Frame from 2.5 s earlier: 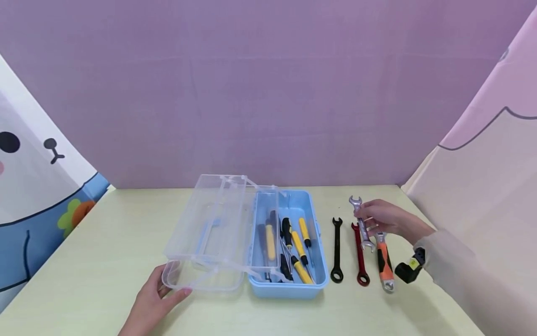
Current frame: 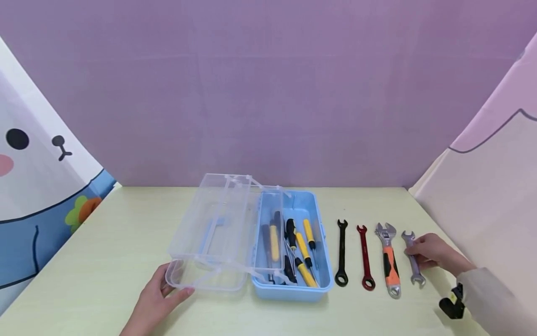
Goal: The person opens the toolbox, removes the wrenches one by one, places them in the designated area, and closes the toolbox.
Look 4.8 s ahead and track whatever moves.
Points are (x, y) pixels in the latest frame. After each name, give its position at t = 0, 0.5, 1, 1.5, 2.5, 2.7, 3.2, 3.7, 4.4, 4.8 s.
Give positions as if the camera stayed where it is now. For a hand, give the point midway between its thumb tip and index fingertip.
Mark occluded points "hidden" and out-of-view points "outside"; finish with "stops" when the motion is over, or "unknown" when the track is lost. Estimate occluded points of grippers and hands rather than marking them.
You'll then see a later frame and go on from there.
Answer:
right hand: (408, 254) (409, 255) (408, 256) (407, 252) (378, 230) (369, 229) (350, 231) (330, 227) (318, 229) (321, 233)

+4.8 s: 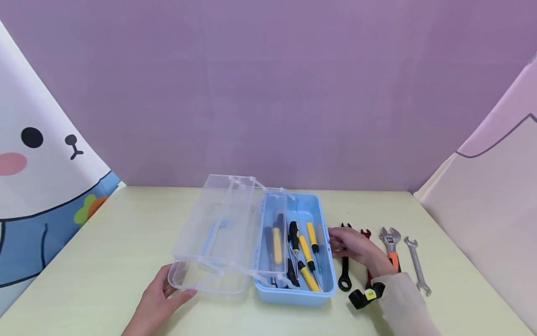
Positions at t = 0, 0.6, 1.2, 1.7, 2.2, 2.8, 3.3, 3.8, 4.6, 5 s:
blue toolbox with clear hinged lid: (254, 244) (254, 242) (253, 242) (253, 243) (254, 243) (254, 239) (258, 237) (267, 236) (281, 236) (286, 237)
left hand: (186, 278) (186, 277) (186, 277) (186, 278) (186, 277) (183, 261) (191, 248) (209, 240) (242, 236) (256, 233)

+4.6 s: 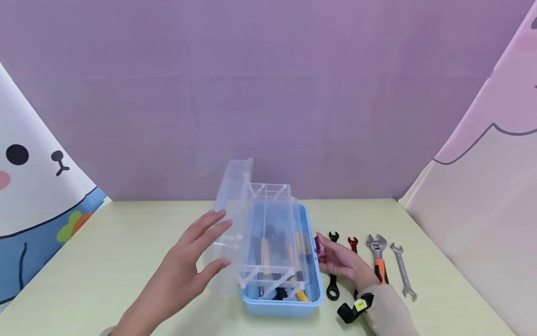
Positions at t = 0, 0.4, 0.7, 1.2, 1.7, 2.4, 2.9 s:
blue toolbox with clear hinged lid: (268, 245) (273, 245) (274, 245) (275, 244) (276, 244) (278, 245) (280, 248)
left hand: (227, 243) (241, 240) (246, 238) (267, 241) (286, 249) (300, 264) (300, 271)

